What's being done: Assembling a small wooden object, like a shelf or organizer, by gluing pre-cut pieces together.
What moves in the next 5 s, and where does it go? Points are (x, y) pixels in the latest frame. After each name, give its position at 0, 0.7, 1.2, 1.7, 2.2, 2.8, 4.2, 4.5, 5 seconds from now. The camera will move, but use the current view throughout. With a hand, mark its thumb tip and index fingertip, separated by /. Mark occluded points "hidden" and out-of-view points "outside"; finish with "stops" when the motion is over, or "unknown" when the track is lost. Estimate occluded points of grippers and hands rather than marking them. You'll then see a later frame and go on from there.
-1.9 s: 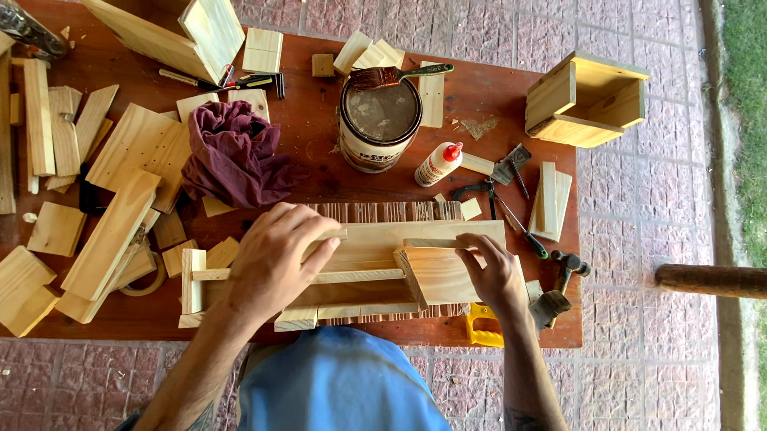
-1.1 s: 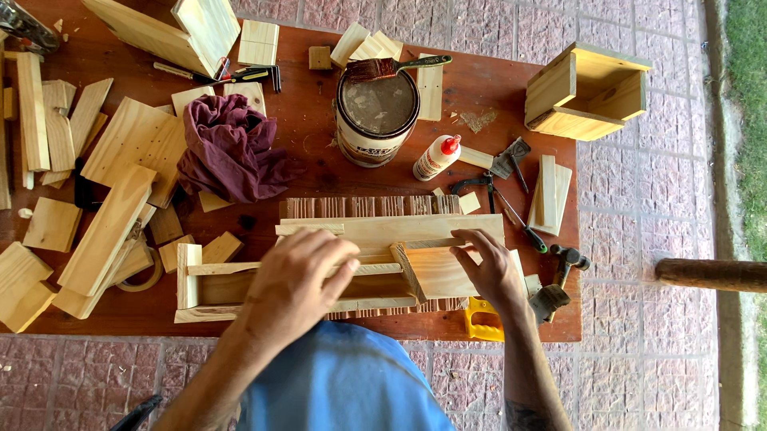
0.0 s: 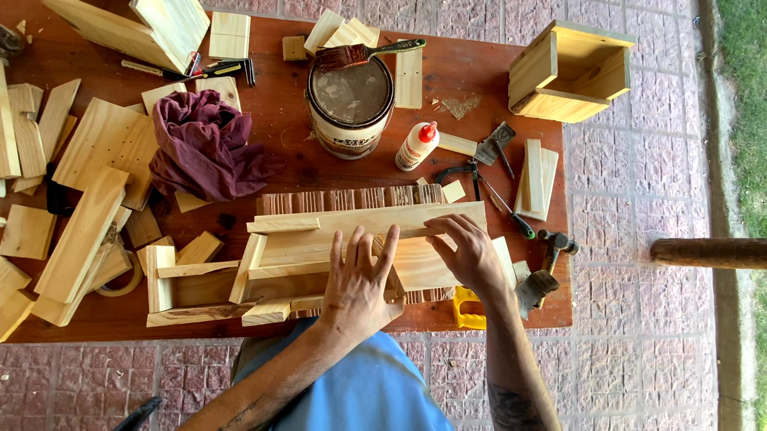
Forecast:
left hand: (399, 305)/(396, 228) (380, 297)/(343, 222) (266, 267)/(254, 230) (247, 262)/(234, 225) (223, 257)/(217, 235) (233, 257)/(229, 243) (110, 297)/(106, 293) (103, 297)/(103, 292) (98, 299)/(100, 293)
right hand: (431, 237)/(425, 226) (422, 252)/(423, 225) (395, 312)/(392, 275) (397, 308)/(403, 267) (426, 249)/(428, 217) (419, 243)/(417, 237) (410, 244)/(401, 231) (411, 245)/(401, 230) (377, 222)/(380, 218)

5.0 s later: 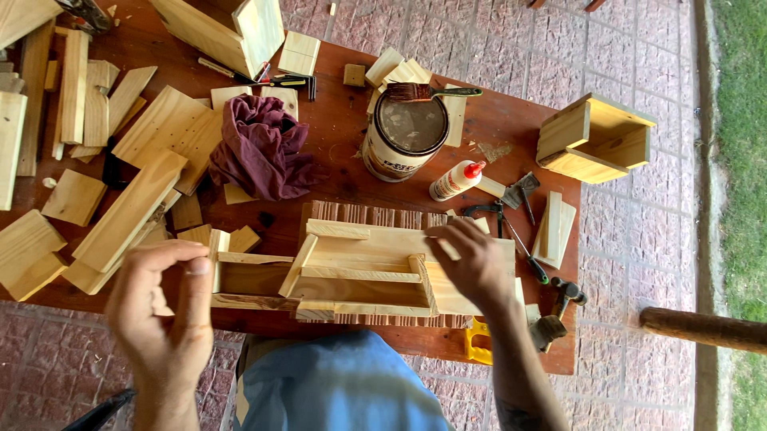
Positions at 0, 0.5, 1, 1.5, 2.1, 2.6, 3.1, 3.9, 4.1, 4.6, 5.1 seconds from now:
short pine shelf slat: (338, 230) (343, 223) (338, 240) (339, 242) (351, 242) stops
thick rectangular pine block: (187, 212) (187, 212) (187, 212) (187, 212) (187, 212) (187, 212) (187, 212) (187, 212) (187, 212) (185, 208) (165, 197)
small square striped wood offcut: (195, 236) (195, 236) (195, 236) (195, 236) (195, 236) (195, 236) (195, 236) (195, 236) (195, 236) (201, 221) (207, 213)
left hand: (197, 260)/(195, 255) (205, 228)/(209, 228) (302, 233)/(311, 224) (305, 246)/(314, 234) (324, 248)/(329, 232) (317, 251)/(318, 238) (319, 250)/(319, 234) (175, 258)/(182, 270) (197, 268)/(198, 236) (203, 246)/(201, 209) (160, 208)/(175, 210)
right hand: (426, 238)/(430, 234) (357, 234)/(355, 220) (359, 250)/(355, 243) (355, 248)/(353, 242) (410, 230)/(407, 223) (373, 246)/(373, 239) (376, 250)/(373, 236) (409, 237)/(416, 242) (409, 225)/(413, 235) (411, 237)/(413, 247) (451, 247)/(449, 254)

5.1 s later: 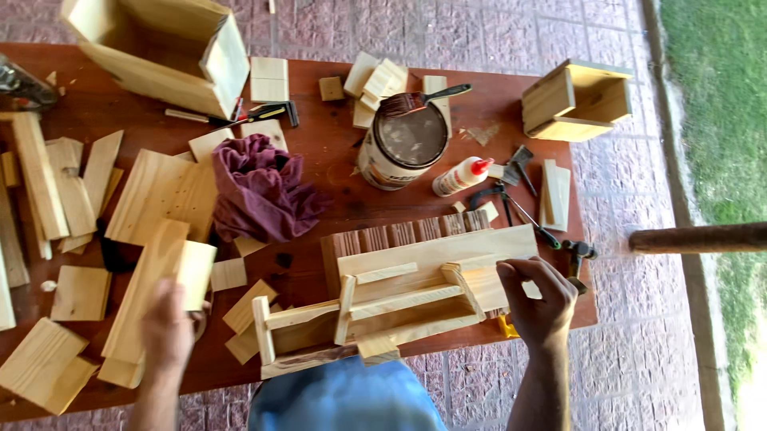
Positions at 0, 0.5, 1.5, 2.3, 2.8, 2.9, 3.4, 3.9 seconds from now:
short pine shelf slat: (386, 272) (386, 272) (386, 272) (386, 272) (402, 264) stops
thick rectangular pine block: (194, 274) (449, 260) (474, 255) (454, 245) (425, 246) (423, 248) (423, 256) (423, 256)
left hand: (193, 287)/(203, 280) (443, 268)/(442, 250) (456, 266)/(460, 245) (437, 251)/(450, 224) (396, 261)/(403, 252) (397, 269)/(404, 263) (388, 274)/(397, 271) (389, 273)/(399, 271)
right hand: (503, 264)/(503, 270) (472, 258)/(459, 244) (489, 257)/(480, 247) (453, 259)/(448, 234) (416, 246)/(415, 217) (413, 250)/(412, 220) (412, 246)/(413, 227) (412, 246)/(412, 228)

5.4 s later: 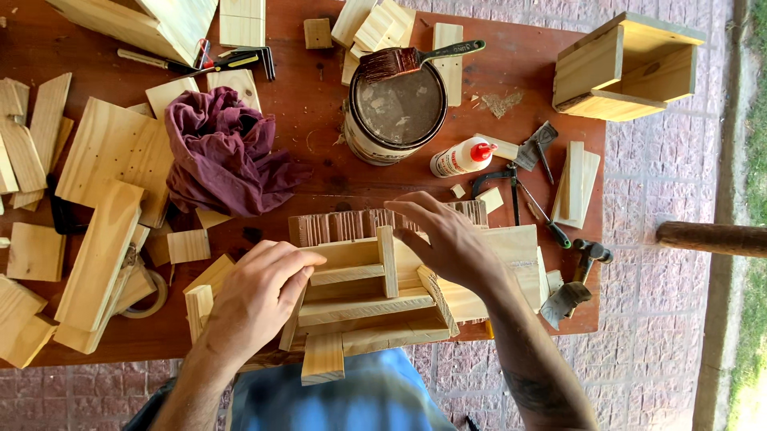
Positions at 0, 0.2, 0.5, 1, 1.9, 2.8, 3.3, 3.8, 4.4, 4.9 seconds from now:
left hand: (306, 271)/(318, 260) (314, 270)/(322, 269) (327, 294)/(332, 271) (320, 294)/(326, 267) (311, 285)/(311, 267) (328, 274)/(335, 264) (315, 287)/(319, 255) (304, 285)/(306, 267) (300, 274)/(304, 263) (202, 254)/(211, 241)
right hand: (397, 229)/(388, 205) (384, 232)/(378, 210) (379, 237)/(375, 218) (354, 280)/(359, 273) (358, 270)/(361, 264) (381, 242)/(378, 225) (351, 270)/(350, 261) (360, 271)/(358, 268) (362, 267)/(355, 264) (366, 269)/(358, 265)

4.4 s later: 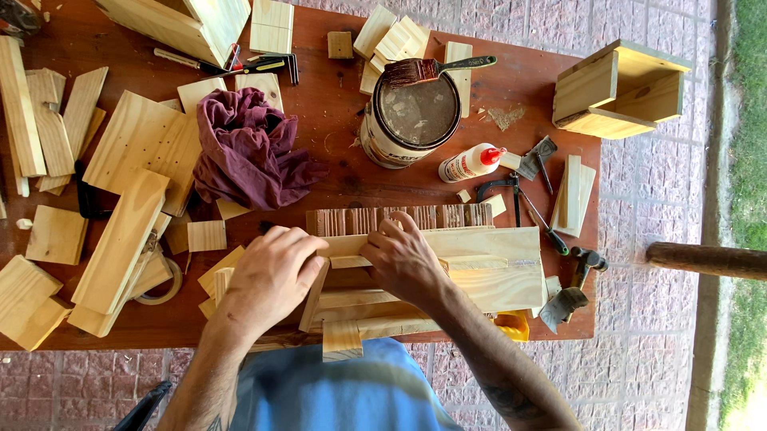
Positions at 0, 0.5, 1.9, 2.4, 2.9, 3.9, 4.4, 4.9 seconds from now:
left hand: (320, 261)/(324, 253) (239, 232)/(248, 221) (185, 252)/(206, 248) (269, 252)/(277, 246) (319, 262)/(324, 259) (314, 257)/(318, 256) (293, 272)/(298, 267) (296, 279)/(297, 275)
right hand: (377, 260)/(371, 257) (379, 263)/(372, 259) (391, 233)/(391, 219) (393, 228)/(392, 218) (353, 273)/(362, 263) (358, 268)/(360, 260) (478, 274)/(472, 275) (490, 298)/(491, 307)

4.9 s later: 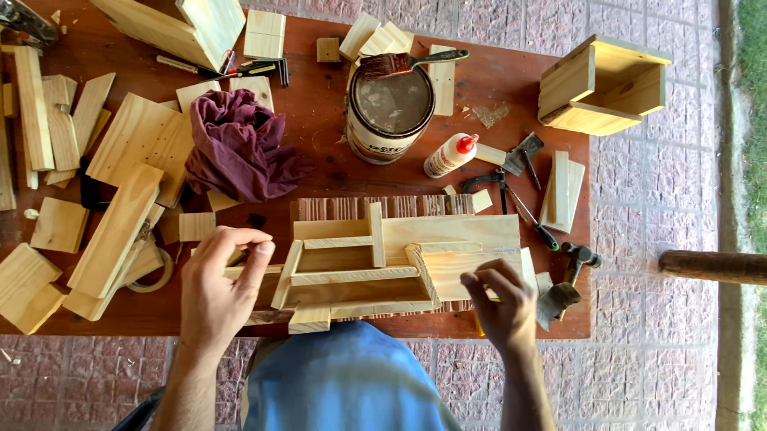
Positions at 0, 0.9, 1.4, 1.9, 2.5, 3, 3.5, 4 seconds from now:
small oblong pine block: (197, 257) (197, 257) (218, 258) (133, 231) (315, 351) (525, 241) (492, 257) (485, 274)
left hand: (267, 244)/(269, 241) (54, 298)/(76, 298) (228, 275)/(209, 251) (111, 243)/(158, 240) (309, 379)/(320, 345) (383, 323)/(399, 315) (416, 321)/(431, 312) (440, 318)/(457, 309)
right hand: (463, 271)/(465, 282) (420, 289)/(411, 310) (346, 312)/(344, 317) (360, 352)/(342, 354) (340, 360)/(339, 335) (551, 254)/(550, 245) (501, 281)/(507, 280) (484, 298)/(497, 293)

